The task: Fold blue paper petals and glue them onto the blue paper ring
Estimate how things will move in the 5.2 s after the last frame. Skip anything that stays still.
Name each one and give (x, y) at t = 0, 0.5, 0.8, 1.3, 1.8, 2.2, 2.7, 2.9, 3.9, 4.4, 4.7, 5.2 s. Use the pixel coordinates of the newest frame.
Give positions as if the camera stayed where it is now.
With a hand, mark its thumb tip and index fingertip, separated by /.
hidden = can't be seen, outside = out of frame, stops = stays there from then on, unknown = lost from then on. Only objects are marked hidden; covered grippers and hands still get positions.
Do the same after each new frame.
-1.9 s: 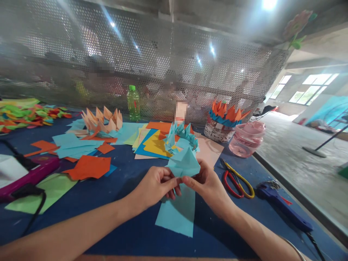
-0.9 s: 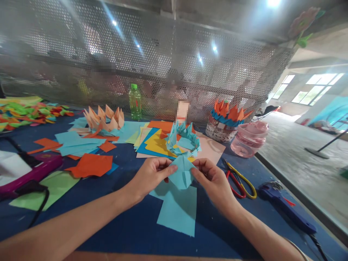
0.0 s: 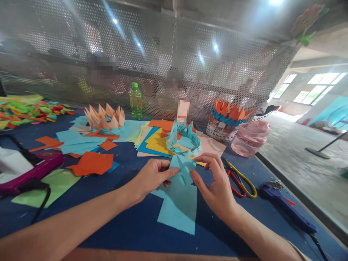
folded light blue paper petal: (183, 169) (181, 170) (181, 168) (178, 175) (181, 177) (180, 177) (180, 177) (181, 176) (183, 177) stops
left hand: (184, 170)/(182, 175) (183, 169)/(182, 177) (183, 174)/(180, 176) (176, 173)/(178, 177) (174, 189)/(175, 195) (172, 189)/(167, 197) unknown
right hand: (194, 171)/(195, 162) (186, 182)/(182, 180) (189, 179)/(184, 182) (190, 184)/(186, 191) (189, 188)/(186, 188) (186, 181)/(188, 185) (187, 181)/(190, 184) (187, 181)/(190, 184) (190, 180)/(194, 177) (196, 180)/(195, 174) (191, 181)/(193, 174) (186, 182)/(192, 169)

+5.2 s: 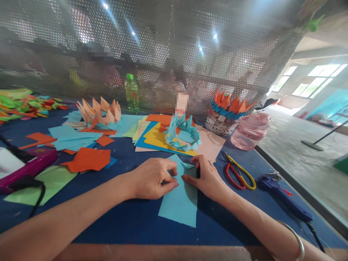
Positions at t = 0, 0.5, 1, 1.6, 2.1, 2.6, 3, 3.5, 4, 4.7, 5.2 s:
folded light blue paper petal: (183, 170) (184, 170) (183, 169) (180, 164) (181, 175) (183, 181) stops
left hand: (177, 183)/(172, 190) (177, 183)/(170, 190) (177, 182)/(172, 189) (172, 167)/(181, 159) (181, 166)/(175, 167) (173, 168)/(177, 168) (172, 173)/(176, 177) (173, 175)/(174, 178) (171, 175)/(174, 178) (174, 184)/(175, 186) (172, 183)/(177, 185)
right hand: (185, 176)/(192, 164) (196, 173)/(191, 164) (189, 169)/(190, 165) (191, 167)/(189, 158) (183, 170)/(182, 163) (185, 176)/(183, 174) (184, 175)/(184, 172) (187, 175)/(184, 177) (189, 176)/(180, 181) (188, 177)/(182, 180) (187, 176)/(180, 176)

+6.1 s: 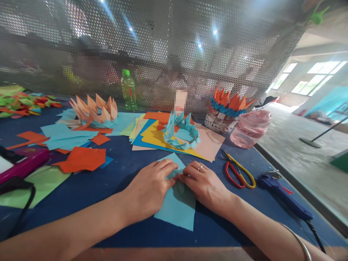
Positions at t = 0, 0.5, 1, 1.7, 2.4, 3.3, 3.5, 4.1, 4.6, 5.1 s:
left hand: (170, 182)/(176, 182) (169, 185)/(178, 181) (171, 184)/(177, 184) (168, 183)/(178, 181) (179, 189)/(180, 177) (181, 187)/(181, 178) (180, 189)/(183, 180) (184, 185)/(181, 174) stops
right hand: (183, 179)/(181, 181) (185, 180)/(179, 180) (186, 178)/(182, 181) (189, 178)/(182, 185) (197, 180)/(183, 181) (197, 187)/(193, 190) (197, 188)/(196, 192) (197, 186)/(195, 191) (200, 188)/(200, 193) (200, 182)/(195, 187)

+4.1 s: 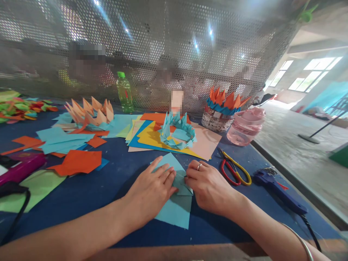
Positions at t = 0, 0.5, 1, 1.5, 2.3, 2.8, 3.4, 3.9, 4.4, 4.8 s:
left hand: (179, 185)/(177, 173) (177, 184)/(178, 174) (177, 184)/(177, 174) (174, 178)/(177, 172) (168, 174)/(174, 171) (175, 189)/(177, 186) (175, 183)/(178, 185) (178, 184)/(180, 187) (179, 177)/(176, 184) (182, 176)/(175, 182)
right hand: (192, 185)/(191, 190) (196, 187)/(196, 192) (195, 181)/(190, 186) (185, 181)/(190, 179) (183, 188)/(180, 181) (183, 187)/(183, 187) (189, 185)/(188, 189) (189, 185)/(192, 187) (190, 180)/(192, 186) (191, 178)/(193, 185)

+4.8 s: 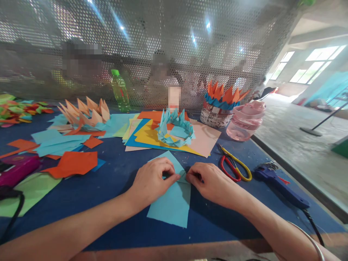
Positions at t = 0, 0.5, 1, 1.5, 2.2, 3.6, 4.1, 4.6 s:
folded light blue paper petal: (183, 178) (182, 177) (181, 176) (181, 176) (181, 176) (177, 175) (176, 178) (176, 166)
left hand: (179, 175)/(173, 181) (178, 176)/(173, 181) (177, 176)/(173, 178) (171, 175)/(174, 174) (172, 183)/(174, 184) (166, 182)/(168, 185) (164, 180)/(172, 177) (158, 179)/(175, 174)
right hand: (189, 176)/(191, 183) (188, 179)/(192, 181) (188, 179)/(190, 176) (188, 180)/(190, 176) (187, 180)/(190, 176) (180, 178)/(181, 173) (184, 174)/(178, 177) (185, 176)/(174, 174)

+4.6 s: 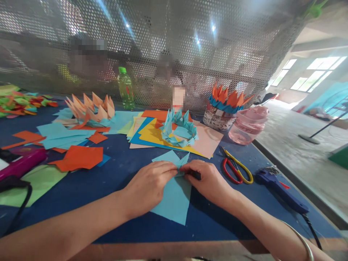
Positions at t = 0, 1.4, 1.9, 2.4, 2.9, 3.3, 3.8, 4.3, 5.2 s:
folded light blue paper petal: (181, 165) (179, 172) (179, 172) (179, 170) (179, 171) (181, 170) (179, 169) (180, 169) (184, 171)
left hand: (163, 176)/(180, 173) (158, 175)/(176, 182) (160, 175)/(177, 182) (163, 179)/(181, 179) (164, 180)/(181, 183) (167, 179)/(177, 185) (167, 178)/(176, 186) (164, 178)/(177, 186) (178, 180)/(180, 179)
right hand: (189, 175)/(179, 172) (184, 172)/(185, 176) (183, 172)/(184, 174) (184, 173)/(184, 173) (185, 172)/(183, 173) (187, 169)/(186, 167) (181, 171)/(185, 166) (185, 171)/(185, 169) (191, 164)/(193, 166)

